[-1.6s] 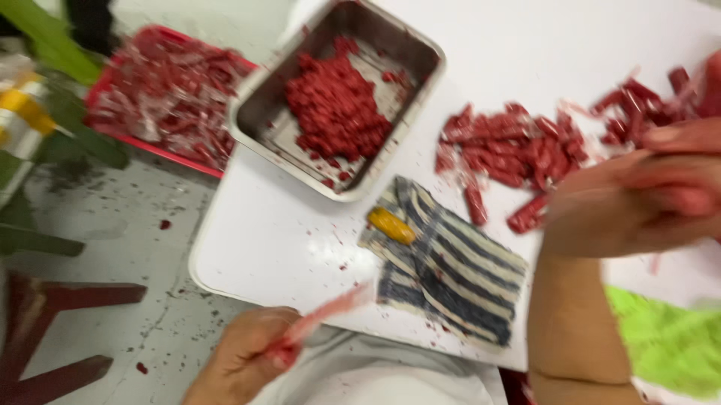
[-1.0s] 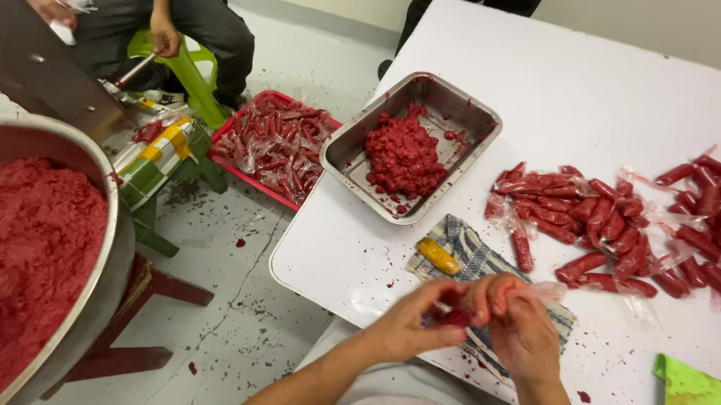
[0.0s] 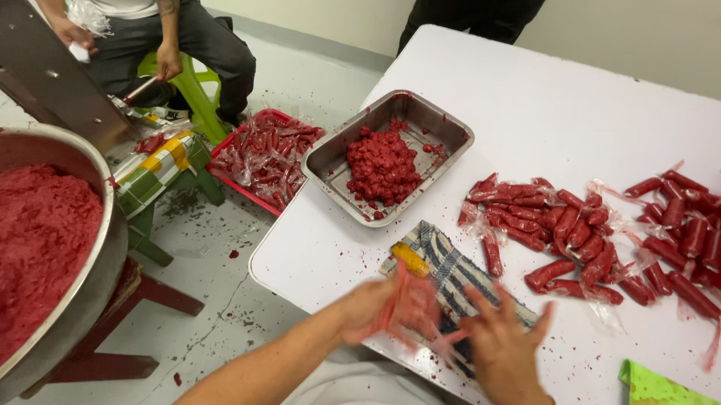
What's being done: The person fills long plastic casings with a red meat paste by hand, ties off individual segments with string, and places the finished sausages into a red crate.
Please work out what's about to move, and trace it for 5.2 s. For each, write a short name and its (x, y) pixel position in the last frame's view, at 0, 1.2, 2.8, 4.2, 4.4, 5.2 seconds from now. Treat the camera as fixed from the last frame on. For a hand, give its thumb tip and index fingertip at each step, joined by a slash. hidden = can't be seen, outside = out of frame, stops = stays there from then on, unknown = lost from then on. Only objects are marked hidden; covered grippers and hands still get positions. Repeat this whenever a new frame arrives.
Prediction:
red sausage in plastic casing: (415, 315) (472, 297) (475, 326) hidden hidden hidden
left hand: (422, 291)/(440, 299) (474, 323)/(470, 343) (477, 328)/(485, 333) (462, 323)/(471, 312) (528, 344)/(519, 269) (509, 312)/(523, 316)
right hand: (468, 347)/(457, 340) (492, 327)/(487, 335) (472, 329)/(475, 315) (596, 321)/(598, 317) (577, 281)/(573, 286) (488, 324)/(480, 327)

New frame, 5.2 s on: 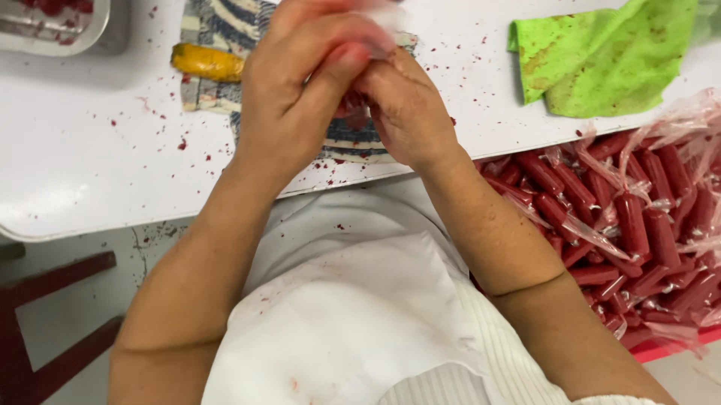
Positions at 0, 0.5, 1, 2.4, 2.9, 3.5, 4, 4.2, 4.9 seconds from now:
red sausage in plastic casing: (353, 104) (346, 95) (343, 90) (277, 56) (321, 113) (314, 99) (313, 115) (333, 141) hidden
left hand: (358, 49)/(384, 43) (386, 5)/(373, 61) (155, 110)/(197, 43) (309, 117)/(307, 144) (344, 168)/(320, 95) (348, 139)/(333, 104) (324, 101)/(327, 97) (344, 128)/(351, 120) (318, 74)/(328, 35)
right hand: (352, 86)/(345, 98) (355, 96)/(345, 95) (338, 109)/(317, 125) (325, 95)/(310, 110) (326, 116)/(321, 126) (323, 91)/(322, 72) (320, 119)/(306, 85) (322, 101)/(305, 108) outside

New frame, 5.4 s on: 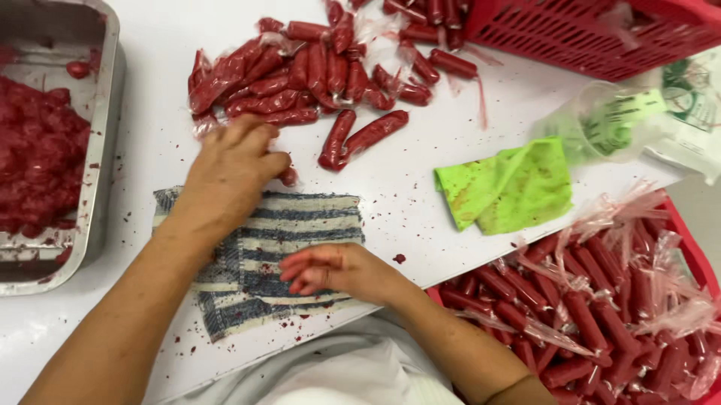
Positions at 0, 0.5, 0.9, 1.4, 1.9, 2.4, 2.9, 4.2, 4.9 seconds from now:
yellow-handled pricking tool: (179, 242) (179, 242) (179, 242) (179, 242) (179, 242) (193, 245) (211, 309) (130, 254) (130, 254)
red sausage in plastic casing: (284, 172) (313, 294) (296, 267) (295, 314) (289, 285) (288, 272) (291, 274) (284, 258) (276, 279)
left hand: (277, 198)/(285, 180) (273, 312)/(296, 294) (289, 296)/(294, 261) (209, 311)/(255, 278) (299, 304)/(289, 302) (188, 271)/(170, 235) (198, 328)/(200, 302) (303, 272)/(294, 268) (262, 265)/(292, 272)
right hand: (305, 283)/(283, 272) (337, 214)/(322, 220) (402, 197)/(403, 173) (333, 223)/(332, 248) (340, 291)/(356, 240) (331, 267)/(343, 275) (342, 259)/(336, 268) (398, 228)/(371, 199) (278, 275)/(289, 285)

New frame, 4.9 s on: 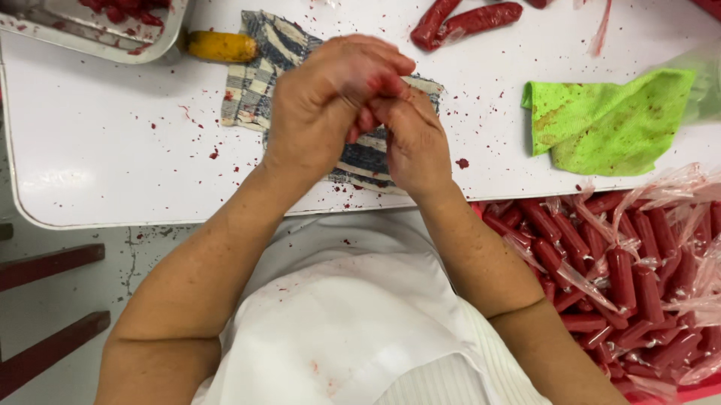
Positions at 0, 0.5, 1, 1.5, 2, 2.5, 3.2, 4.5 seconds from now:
red sausage in plastic casing: (365, 116) (373, 135) (351, 150) (347, 145) (342, 139) (324, 137) (312, 223) (349, 141)
left hand: (365, 86)/(402, 93) (424, 97)/(422, 110) (170, 140)/(260, 81) (314, 173)/(343, 163) (329, 86)/(332, 133) (297, 209)/(325, 227) (329, 205)/(338, 199) (368, 185)/(342, 145)
right hand: (369, 113)/(369, 134) (379, 134)/(382, 150) (349, 150)/(350, 171) (341, 154)/(324, 162) (355, 125)/(338, 158) (300, 211)/(293, 197) (360, 200)/(362, 208) (349, 147)/(352, 135)

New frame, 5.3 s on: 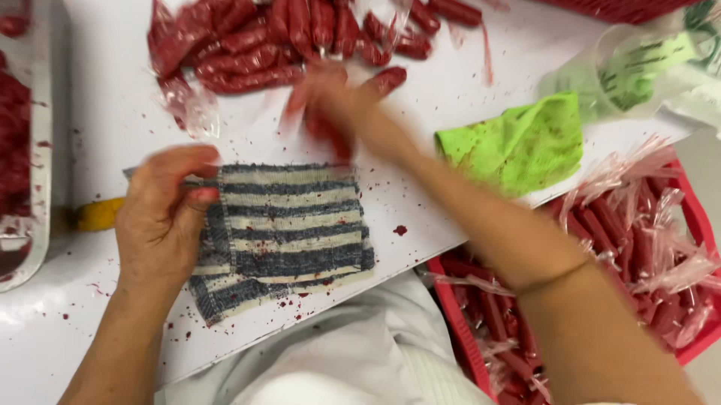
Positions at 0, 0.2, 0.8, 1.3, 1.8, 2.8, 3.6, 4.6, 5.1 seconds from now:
red sausage in plastic casing: (331, 98) (331, 98) (293, 125) (330, 249) (309, 274) (250, 345) (122, 396) (305, 256) (279, 311)
left hand: (213, 191)/(215, 169) (253, 202)/(242, 163) (315, 162)/(316, 144) (235, 288)/(235, 291) (300, 299)/(309, 254) (247, 383)/(227, 386) outside (265, 297)/(279, 311) (264, 317)/(310, 331)
right hand: (312, 93)/(295, 122) (363, 67)/(348, 94) (327, 235)/(314, 189) (302, 195)/(300, 189) (333, 217)/(325, 243) (249, 304)/(276, 301) (62, 181)/outside (305, 256)/(307, 270) (292, 315)/(287, 313)

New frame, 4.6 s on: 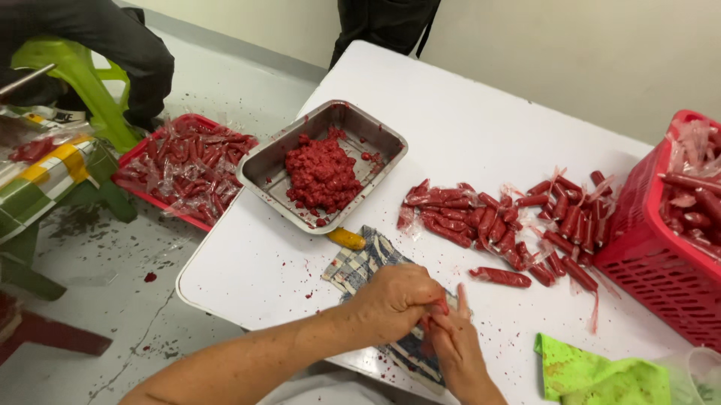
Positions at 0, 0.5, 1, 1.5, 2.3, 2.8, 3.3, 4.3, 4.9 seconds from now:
red sausage in plastic casing: (431, 326) (369, 361) (409, 373) (415, 285) (423, 324) (430, 309) (490, 278) hidden hidden
red sausage in plastic casing: (501, 277) (501, 277) (501, 277) (501, 277) (501, 277) (501, 277) (469, 290) (406, 317) (385, 340)
left hand: (431, 309)/(438, 318) (368, 352)/(383, 392) (391, 324)/(393, 336) (420, 327)/(415, 338) (432, 345)/(418, 318) (426, 307)/(433, 310) (396, 262)/(404, 253) (431, 335)/(435, 318) (407, 347)/(383, 347)
right hand: (436, 323)/(426, 336) (387, 365)/(381, 363) (435, 372)/(431, 357) (433, 309)/(425, 311) (425, 333)/(419, 326) (420, 315)/(438, 303) (500, 271)/(480, 275) (542, 291)/(529, 286) (415, 318)/(425, 339)

